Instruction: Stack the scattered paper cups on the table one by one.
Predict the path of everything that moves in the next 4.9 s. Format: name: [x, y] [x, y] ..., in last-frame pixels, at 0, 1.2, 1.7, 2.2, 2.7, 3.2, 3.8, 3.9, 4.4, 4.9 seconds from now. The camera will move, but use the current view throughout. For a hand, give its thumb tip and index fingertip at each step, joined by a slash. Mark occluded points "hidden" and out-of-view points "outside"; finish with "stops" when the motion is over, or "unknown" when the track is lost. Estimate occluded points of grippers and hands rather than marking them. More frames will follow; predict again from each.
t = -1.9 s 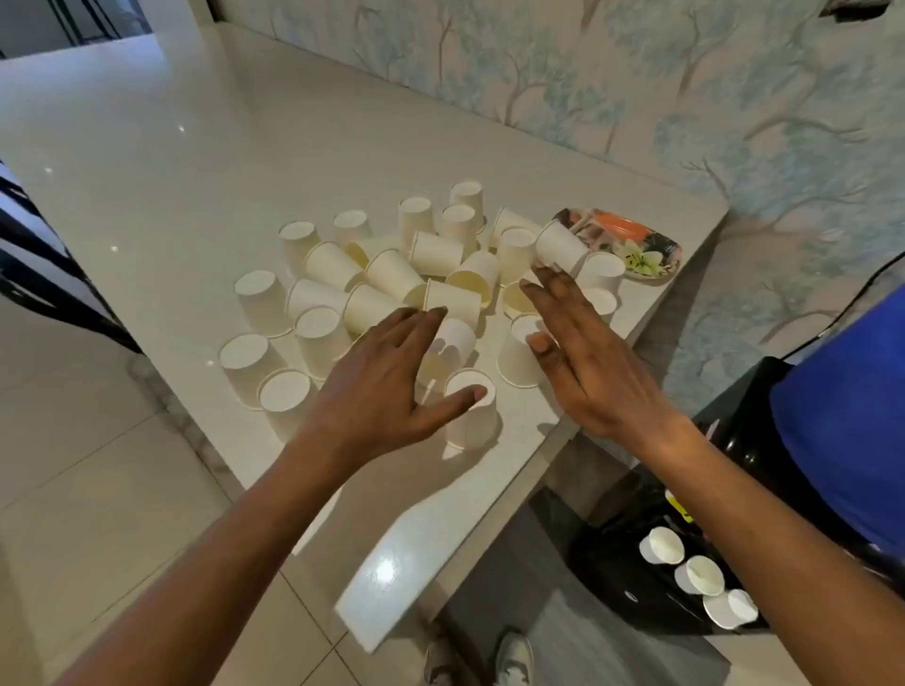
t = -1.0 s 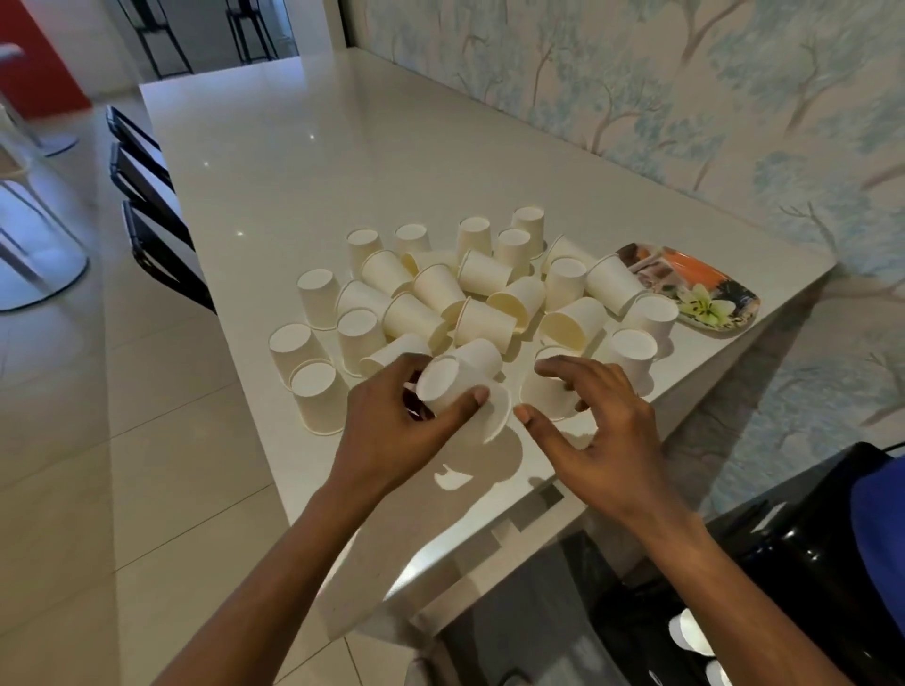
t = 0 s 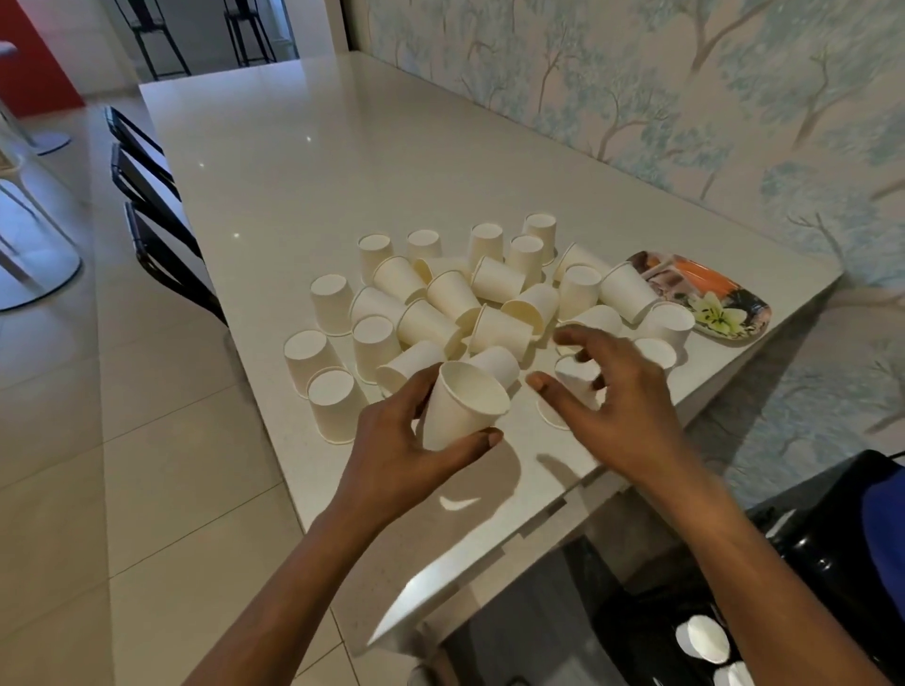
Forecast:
white paper cup: [460, 410] [493, 395] [522, 370] [547, 372] [568, 378] [563, 372] [569, 377] [570, 378] [586, 378] [560, 372]
white paper cup: [570, 388] [524, 352] [548, 345] [567, 350] hidden hidden hidden hidden hidden hidden
white paper cup: [652, 359] [652, 359] [652, 359] [643, 372] [608, 312] [586, 340] hidden hidden hidden hidden
white paper cup: [666, 327] [666, 327] [666, 327] [666, 327] [666, 327] [666, 327] [661, 328] [664, 328] [638, 300] [591, 320]
left hand: [495, 435]/[455, 360] [533, 415]/[491, 316] [562, 392]/[526, 302] [583, 396]/[547, 305] [604, 397]/[567, 299] [604, 394]/[558, 296] [605, 398]/[559, 312] [605, 398]/[559, 312] [621, 399]/[581, 304] [596, 388]/[550, 293]
right hand: [536, 377]/[554, 328] [513, 375]/[544, 313] [625, 333]/[643, 310] [621, 375]/[665, 331] [598, 347]/[646, 298] [589, 355]/[595, 313] [627, 338]/[689, 295] [633, 339]/[685, 300] [628, 314]/[667, 296] [576, 336]/[618, 290]

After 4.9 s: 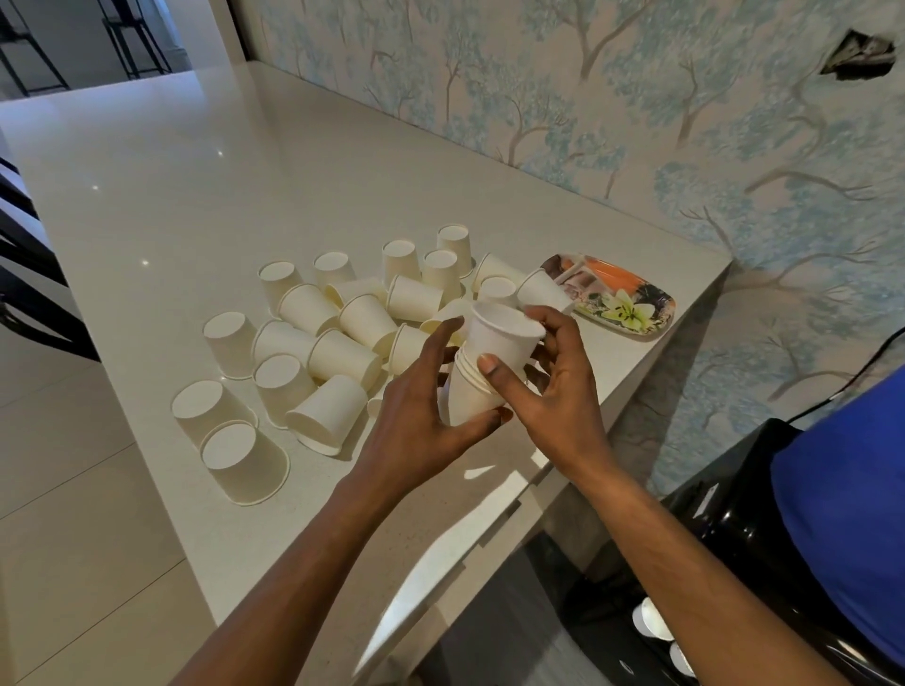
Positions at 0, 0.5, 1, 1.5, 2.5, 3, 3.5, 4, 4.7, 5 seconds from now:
white paper cup: [472, 400] [447, 395] [446, 392] [472, 388] [343, 380] [381, 406] [373, 406] [344, 401] [372, 405] [408, 404]
white paper cup: [499, 341] [463, 354] hidden hidden hidden hidden hidden hidden hidden hidden
white paper cup: hidden hidden hidden hidden [404, 414] [470, 335] [392, 355] hidden hidden hidden
white paper cup: [410, 349] [410, 349] [410, 349] [410, 349] [410, 349] [413, 357] [416, 364] [418, 370] [470, 295] [454, 314]
left hand: [512, 411]/[458, 315] [489, 401]/[435, 317] [486, 400]/[433, 313] [506, 403]/[454, 299] [385, 385]/[323, 296] [419, 427]/[379, 329] [412, 418]/[363, 319] [381, 409]/[319, 312] [410, 414]/[355, 319] [450, 410]/[396, 315]
right hand: [485, 361]/[524, 306] [532, 334]/[547, 313] [541, 346]/[551, 336] [527, 342]/[513, 334] [409, 420]/[421, 379] [486, 343]/[469, 308] [461, 337]/[444, 331] [409, 399]/[424, 347] [446, 312]/[508, 243] [427, 340]/[475, 285]

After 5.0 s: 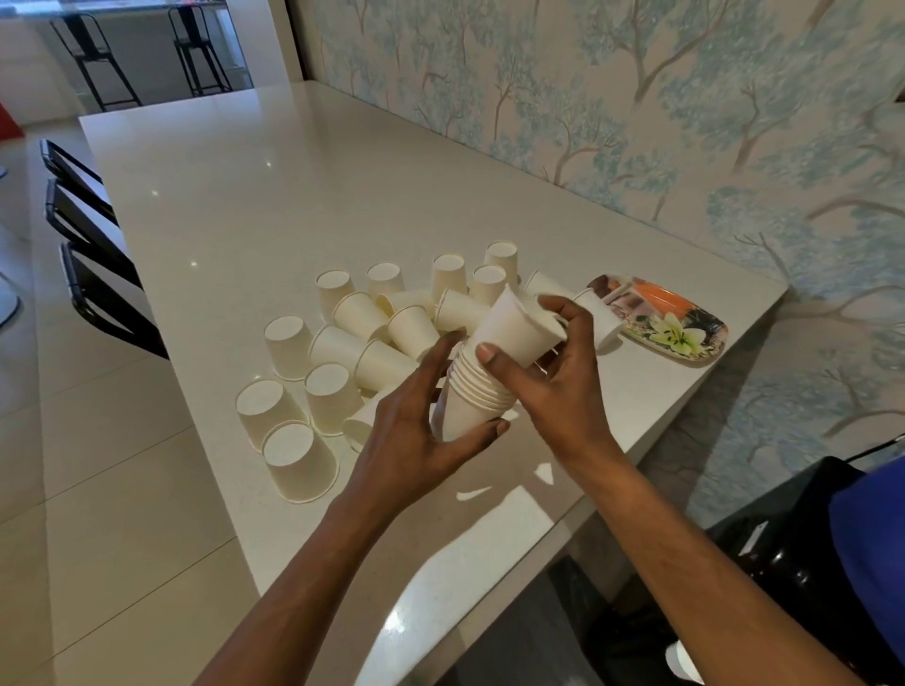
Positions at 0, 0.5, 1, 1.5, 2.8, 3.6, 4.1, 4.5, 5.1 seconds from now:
white paper cup: [464, 416] [467, 413] [474, 430] [468, 432] [505, 433] [519, 429] [518, 432] stops
white paper cup: [518, 331] [485, 359] hidden hidden hidden hidden hidden hidden hidden
white paper cup: [300, 461] [300, 461] [299, 457] [298, 453] [407, 370] [479, 389] hidden hidden hidden
white paper cup: [365, 423] [365, 423] [365, 423] [365, 423] [365, 423] [365, 423] [380, 410] [433, 405] [468, 406]
white paper cup: [332, 396] [332, 396] [332, 396] [332, 396] [332, 396] [332, 396] [332, 396] [332, 396] [349, 383]
left hand: [506, 424]/[456, 329] [502, 414]/[447, 332] [376, 427]/[336, 339] [331, 460]/[303, 402] [427, 387]/[384, 349] [440, 392]/[398, 357] [409, 440]/[353, 390] [446, 407]/[413, 352] [373, 395]/[327, 364]
right hand: [487, 354]/[534, 303] [480, 399]/[501, 333] [455, 422]/[472, 359] [427, 457]/[446, 384] [461, 453]/[484, 369] [472, 440]/[505, 367] [476, 444]/[505, 374] [471, 453]/[492, 374] [473, 454]/[495, 385]

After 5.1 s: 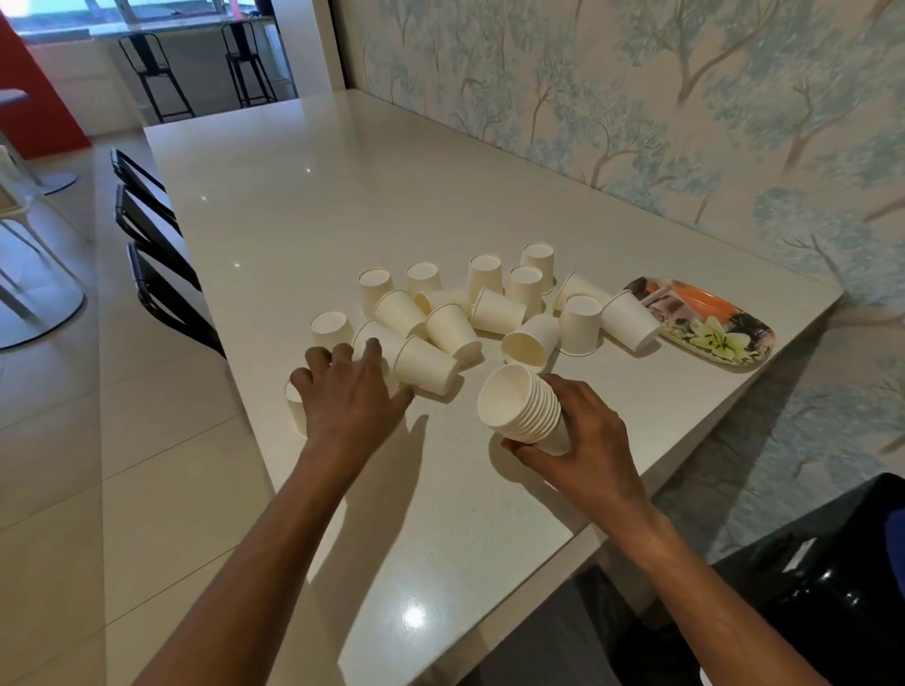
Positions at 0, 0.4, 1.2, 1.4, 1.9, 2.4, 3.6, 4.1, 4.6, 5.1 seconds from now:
white paper cup: [547, 429] [549, 429] [549, 429] [552, 428] [548, 419] [539, 418] [552, 421] [561, 415] [591, 406] [619, 405]
white paper cup: [391, 370] [404, 364] [491, 362] [496, 362] [510, 375] hidden hidden hidden hidden hidden
white paper cup: [298, 402] [298, 402] [298, 402] [298, 402] [298, 402] [330, 405] [473, 348] [515, 367] hidden hidden
left hand: [412, 387]/[369, 356] [431, 368]/[404, 327] [501, 366]/[467, 351] [509, 369]/[473, 343] [492, 358]/[466, 334] [349, 402]/[314, 374] [488, 337]/[463, 325] [525, 366]/[524, 365] [508, 342]/[505, 307] [506, 316]/[511, 308]
right hand: [508, 447]/[532, 380] [510, 444]/[534, 377] [509, 438]/[536, 375] [511, 435]/[538, 372] [506, 428]/[538, 367] [499, 429]/[526, 369] [514, 431]/[539, 372] [521, 422]/[550, 367] [552, 409]/[589, 366] [579, 404]/[616, 362]

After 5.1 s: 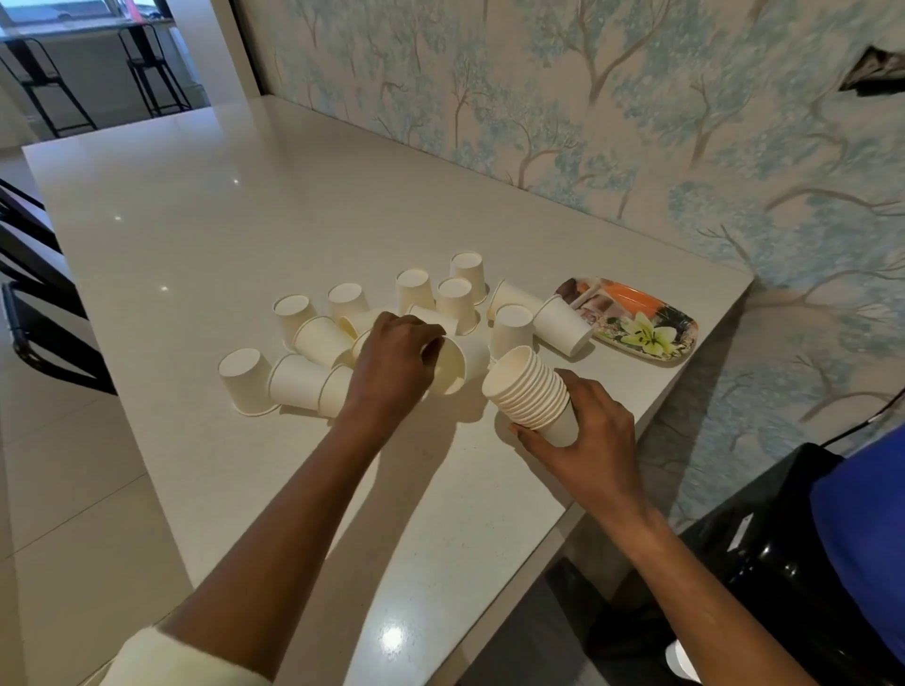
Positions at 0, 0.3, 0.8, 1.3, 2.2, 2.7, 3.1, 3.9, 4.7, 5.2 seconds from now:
white paper cup: [554, 421] [545, 418] [515, 421] [516, 417] [502, 424] [505, 416] [505, 415] [500, 423] [520, 415] [522, 417]
white paper cup: [458, 364] [457, 340] [466, 376] hidden hidden hidden hidden hidden hidden hidden
white paper cup: [337, 392] [337, 392] [337, 392] [365, 407] [445, 378] hidden hidden hidden hidden hidden
white paper cup: [297, 382] [297, 382] [297, 382] [297, 382] [297, 382] [297, 382] [309, 384] [412, 368] [462, 358] hidden
white paper cup: [373, 356] [373, 356] [373, 356] [373, 356] [373, 356] [373, 356] [373, 356] [373, 356] [373, 356] [399, 353]
left hand: [432, 339]/[438, 329] [422, 313]/[425, 306] [452, 358]/[454, 350] [398, 403]/[341, 380] [452, 380]/[471, 379] [346, 373]/[302, 355] [357, 392]/[302, 354] [385, 356]/[383, 332] [380, 335]/[372, 309] [377, 330]/[381, 317]
right hand: [514, 426]/[548, 376] [507, 425]/[537, 370] [474, 432]/[505, 372] [477, 423]/[507, 369] [465, 435]/[490, 377] [470, 426]/[498, 373] [470, 425]/[497, 372] [467, 436]/[491, 378] [486, 430]/[518, 369] [487, 432]/[518, 372]

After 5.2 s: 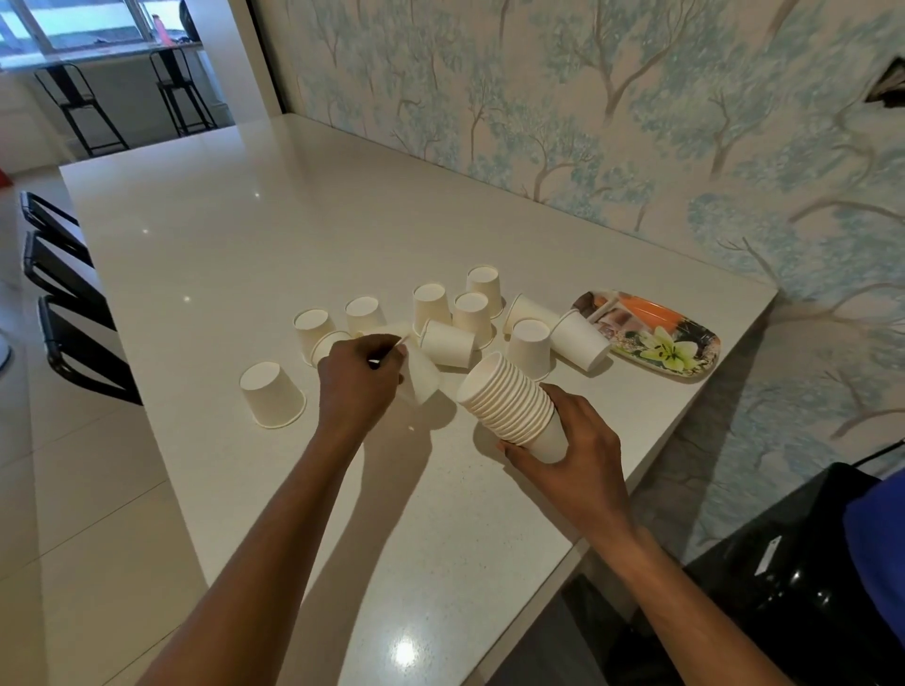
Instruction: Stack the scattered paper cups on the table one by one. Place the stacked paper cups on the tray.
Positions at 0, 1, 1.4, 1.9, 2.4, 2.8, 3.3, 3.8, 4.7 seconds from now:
white paper cup: [540, 434] [524, 430] [508, 430] [526, 403] [598, 379] [672, 343] [703, 291] [647, 284] [624, 275]
white paper cup: [417, 371] [460, 386] hidden hidden hidden hidden hidden hidden hidden
left hand: [395, 345]/[399, 333] [455, 372]/[464, 349] [424, 366]/[430, 344] [443, 390]/[446, 367] [551, 390]/[546, 387] [647, 348]/[631, 366] [667, 282]/[643, 297] [639, 221]/[625, 241] [648, 237]/[622, 225]
right hand: [504, 449]/[536, 389] [484, 454]/[533, 388] [481, 462]/[519, 385] [501, 434]/[568, 378] [556, 419]/[611, 361] [632, 391]/[669, 339] [658, 330]/[694, 301] [617, 310]/[650, 289] [611, 330]/[629, 303]

